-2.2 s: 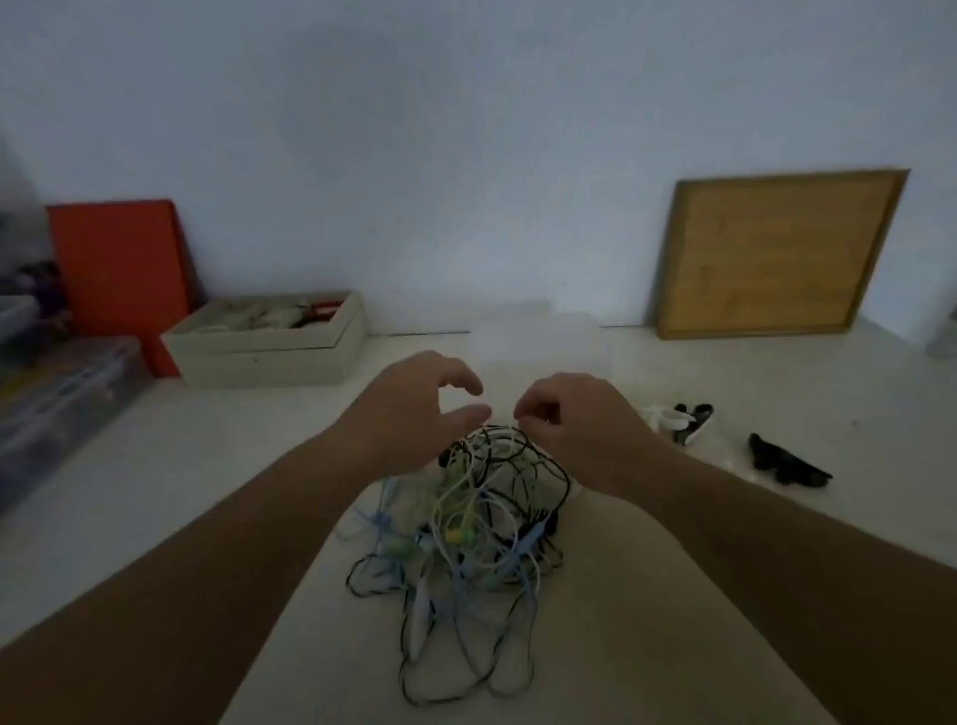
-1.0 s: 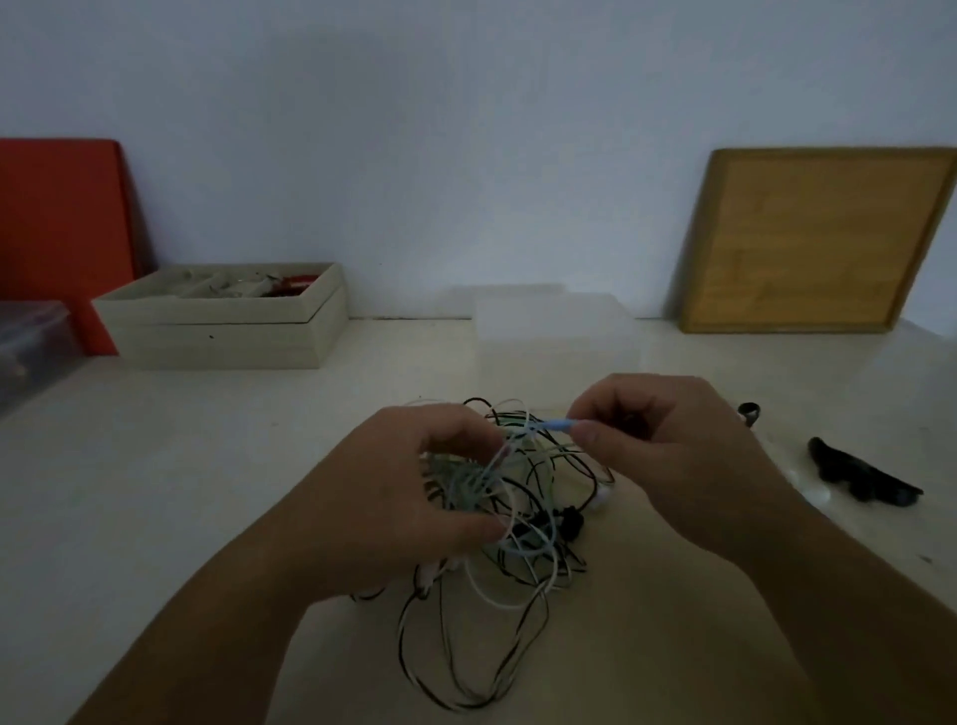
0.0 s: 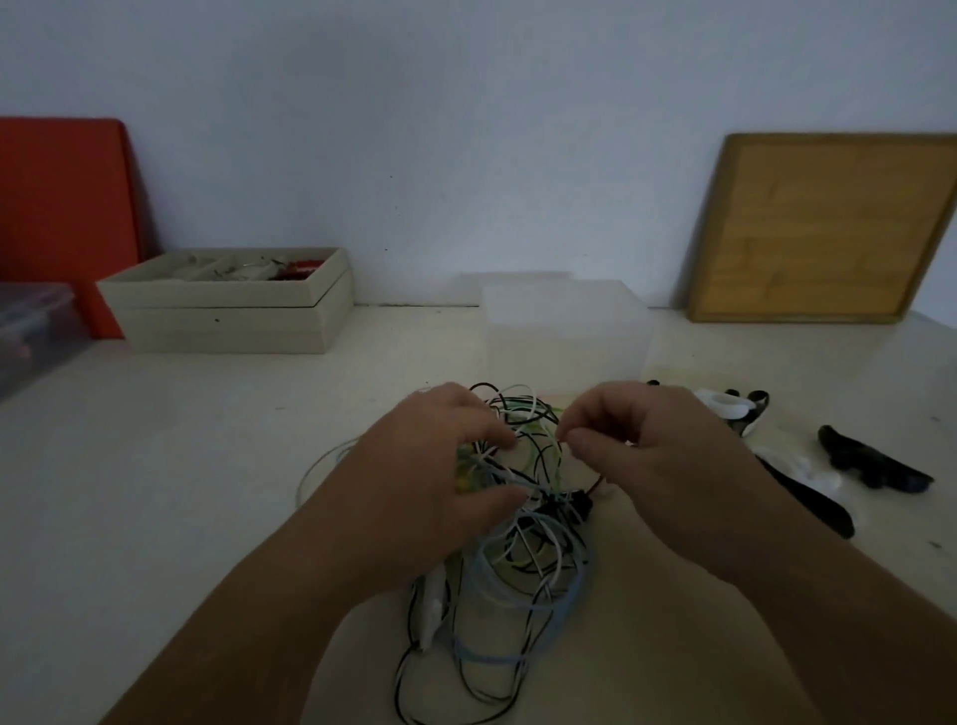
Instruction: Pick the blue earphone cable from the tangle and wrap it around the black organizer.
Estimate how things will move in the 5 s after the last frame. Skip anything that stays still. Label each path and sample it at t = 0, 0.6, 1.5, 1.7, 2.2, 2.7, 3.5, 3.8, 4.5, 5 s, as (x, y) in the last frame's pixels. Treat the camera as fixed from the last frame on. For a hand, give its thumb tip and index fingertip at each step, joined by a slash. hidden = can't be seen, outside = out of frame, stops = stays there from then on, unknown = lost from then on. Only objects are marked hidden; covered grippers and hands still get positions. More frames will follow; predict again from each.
blue earphone cable: (531, 576) (566, 472) (508, 527) (511, 539) (658, 427) (506, 540) (544, 422) (561, 377) (586, 330) (562, 566)
tangle of earphone cables: (501, 523) (502, 509) (489, 512) (497, 502) (481, 494) (470, 513) (479, 509) (483, 496) (482, 492) (488, 488)
left hand: (540, 490)/(531, 432) (457, 423)/(464, 430) (453, 365)/(460, 358) (459, 402)/(455, 351) (429, 409)/(429, 408) (448, 407)/(454, 391) (466, 395)/(480, 374) (431, 435)/(425, 415) (421, 371)/(439, 382) (423, 375)/(454, 287)
right hand: (557, 432)/(550, 439) (650, 343)/(637, 364) (411, 360)/(424, 354) (443, 290)/(462, 345) (788, 171)/(776, 197) (423, 398)/(446, 424) (516, 348)/(505, 379) (631, 256)/(635, 286) (744, 249)/(764, 276) (520, 368)/(488, 289)

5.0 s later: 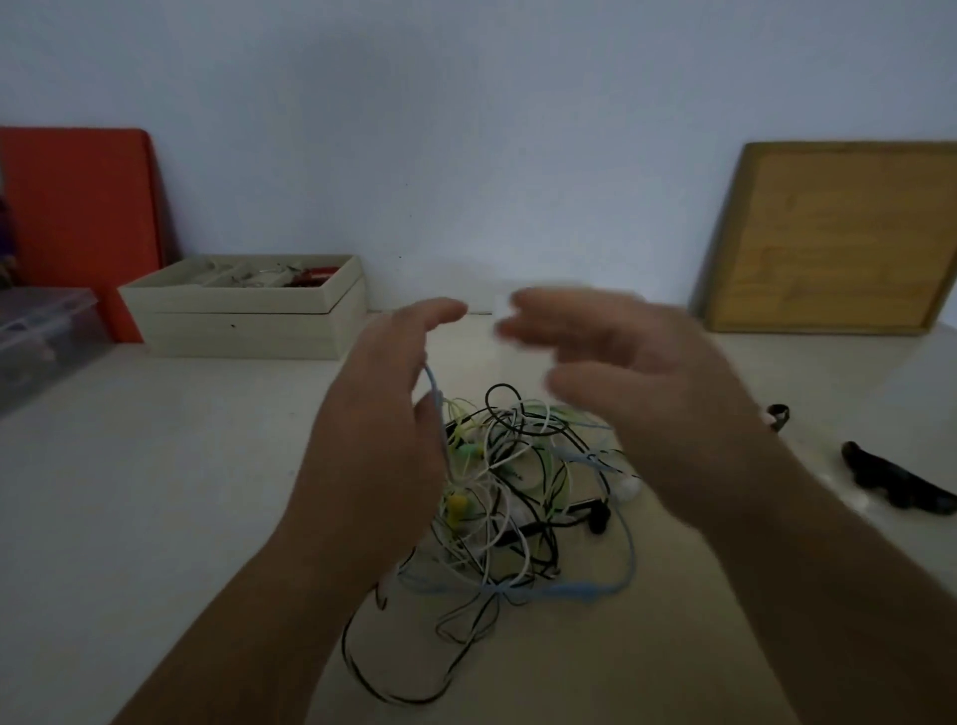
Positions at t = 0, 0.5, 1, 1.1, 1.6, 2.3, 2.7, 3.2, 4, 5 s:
blue earphone cable: (576, 583) (570, 386) (582, 389) (583, 383) (595, 399) (749, 497) (592, 530) (698, 427) (742, 444) (617, 448)
tangle of earphone cables: (501, 501) (503, 499) (502, 486) (500, 485) (482, 476) (534, 491) (515, 470) (460, 457) (495, 474) (503, 484)
left hand: (436, 385)/(469, 297) (471, 421)/(483, 410) (504, 435)/(481, 421) (490, 419)/(480, 414) (389, 402)/(407, 390) (530, 521)/(582, 463) (531, 515)/(531, 484) (436, 410)/(425, 350) (508, 409)/(505, 447) (513, 437)/(463, 426)
right hand: (536, 381)/(504, 300) (612, 269)/(569, 301) (684, 267)/(670, 295) (691, 266)/(693, 294) (613, 280)/(658, 310) (803, 373)/(818, 401) (592, 549)/(609, 530) (741, 390)/(737, 400) (791, 323)/(785, 326) (585, 484)/(575, 468)

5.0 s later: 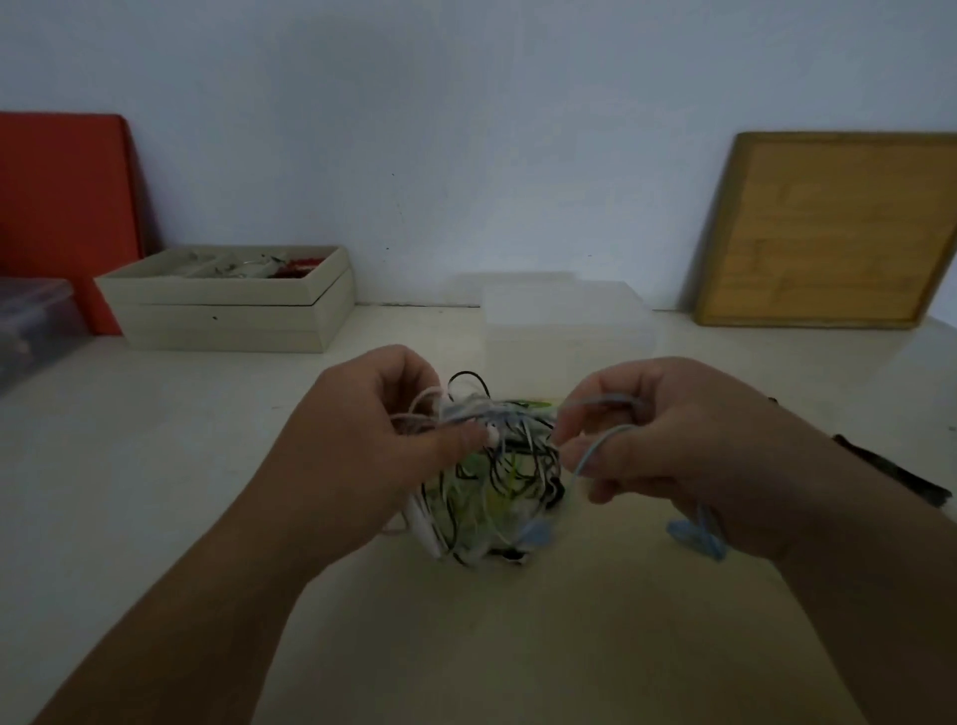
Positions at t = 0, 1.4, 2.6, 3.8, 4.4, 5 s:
blue earphone cable: (598, 441) (624, 447) (808, 520) (841, 484) (873, 483) (729, 495)
tangle of earphone cables: (481, 478) (485, 500) (393, 473) stops
black cable organizer: (639, 406) (639, 406) (639, 406) (661, 406) (655, 436) (629, 391)
left hand: (492, 429)/(443, 419) (564, 483)/(542, 457) (830, 427)/(754, 357) (649, 400)/(672, 392) (687, 441)/(642, 407) (614, 397)/(619, 362)
right hand: (566, 478)/(556, 461) (618, 350)/(605, 374) (713, 405)/(705, 417) (899, 320)/(846, 348) (880, 353)/(861, 372) (690, 407)/(693, 431)

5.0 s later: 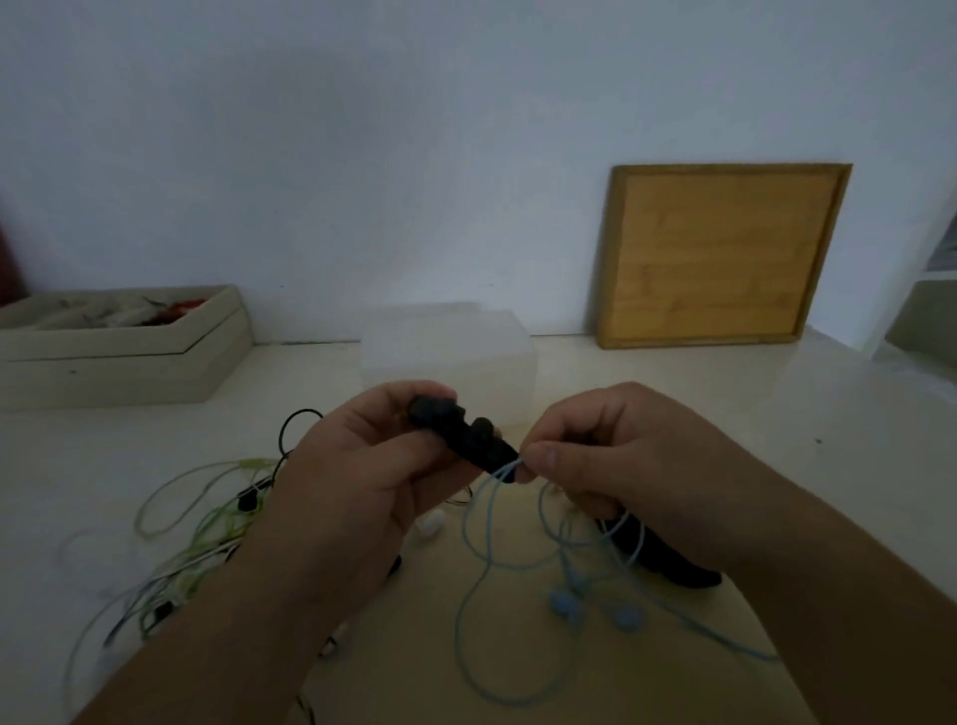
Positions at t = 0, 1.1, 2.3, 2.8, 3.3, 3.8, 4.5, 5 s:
blue earphone cable: (556, 546) (547, 554) (542, 559) (541, 558) (547, 505) (602, 474) (582, 533) (585, 529)
black cable organizer: (470, 437) (490, 446) (495, 464) (499, 461) (482, 426) (484, 472) (498, 476) (504, 488)
left hand: (450, 446)/(459, 407) (501, 476)/(492, 408) (501, 485)/(502, 410) (489, 454)/(496, 416) (474, 424)/(476, 395) (476, 473)/(482, 442) (495, 487)/(507, 441) (494, 491)/(522, 446)
right hand: (523, 452)/(523, 478) (513, 438)/(515, 468) (514, 448)/(511, 464) (510, 435)/(516, 460) (631, 304)/(617, 325) (812, 261)/(806, 289) (516, 422)/(485, 387) (555, 434)/(557, 453)

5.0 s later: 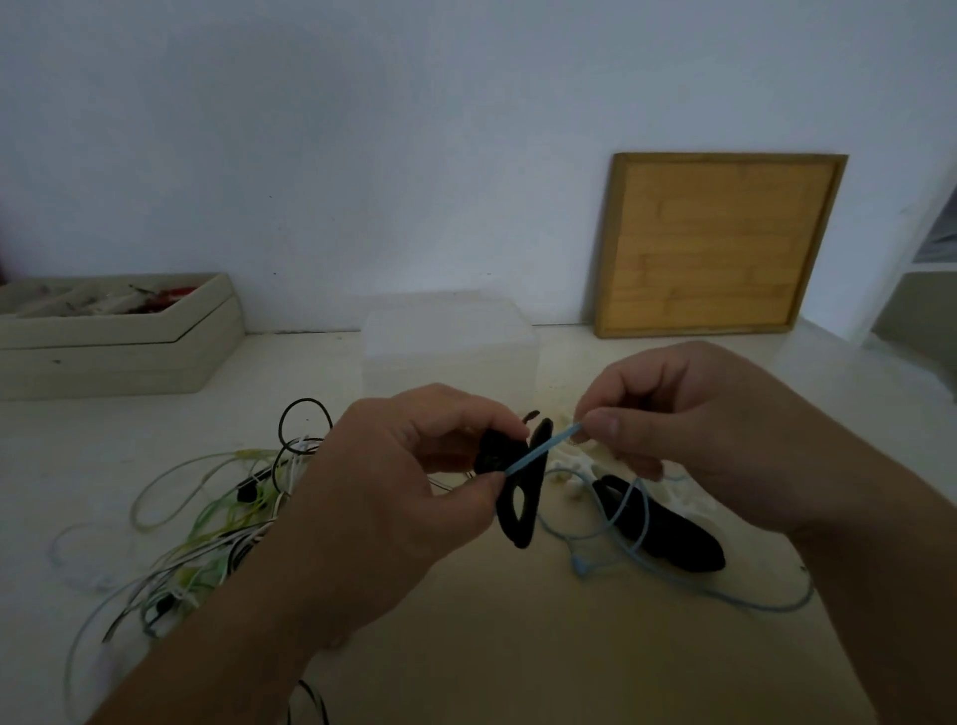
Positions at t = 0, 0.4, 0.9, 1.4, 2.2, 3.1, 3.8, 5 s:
blue earphone cable: (598, 516) (609, 509) (479, 396) (488, 441) (557, 478) (564, 489) (554, 479) (555, 475)
black cable organizer: (516, 475) (531, 464) (478, 395) (467, 385) (509, 432) (524, 462) (534, 466) (533, 456)
left hand: (506, 479)/(534, 433) (513, 476)/(547, 410) (464, 418)/(464, 364) (456, 407)/(451, 348) (489, 450)/(518, 405) (515, 493)/(532, 442) (525, 503)/(539, 454) (519, 491)/(537, 436)
right hand: (567, 421)/(569, 441) (568, 382)/(563, 399) (487, 463)/(476, 509) (492, 456)/(472, 499) (528, 409)/(517, 443) (550, 394)/(567, 430) (547, 378)/(563, 436) (558, 384)/(552, 406)

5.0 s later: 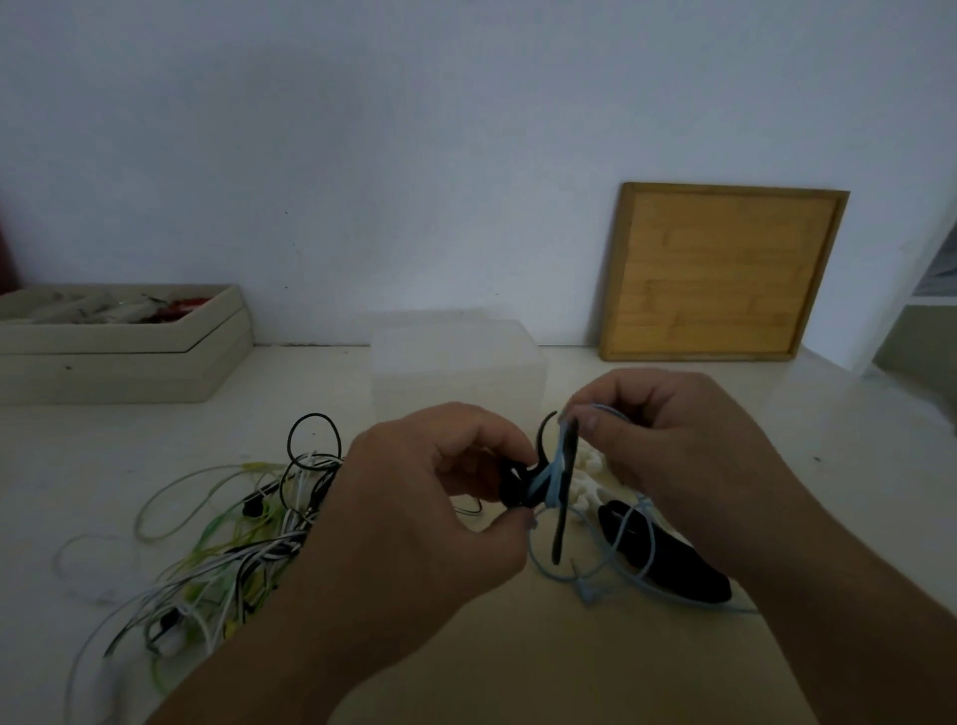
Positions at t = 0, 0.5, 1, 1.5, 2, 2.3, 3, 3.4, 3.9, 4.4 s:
blue earphone cable: (565, 501) (514, 475) (564, 501) (579, 492) (491, 458) (501, 466) (565, 505) (511, 456) (509, 471) (540, 497)
black cable organizer: (544, 481) (453, 410) (504, 473) (558, 488) (467, 406) (468, 416) (547, 499) (490, 434) (469, 426) (516, 492)
left hand: (530, 516)/(549, 461) (463, 438)/(450, 402) (488, 509)/(509, 470) (539, 518)/(556, 468) (478, 437)/(466, 396) (475, 446)/(472, 402) (544, 527)/(542, 487) (514, 468)/(485, 427) (485, 461)/(466, 418) (517, 519)/(521, 490)
right hand: (569, 410)/(563, 431) (509, 494)/(474, 504) (551, 439)/(540, 439) (577, 395)/(572, 412) (503, 484)/(480, 516) (511, 477)/(495, 512) (561, 419)/(564, 427) (521, 459)/(513, 496) (526, 481)/(510, 502) (558, 431)/(567, 448)

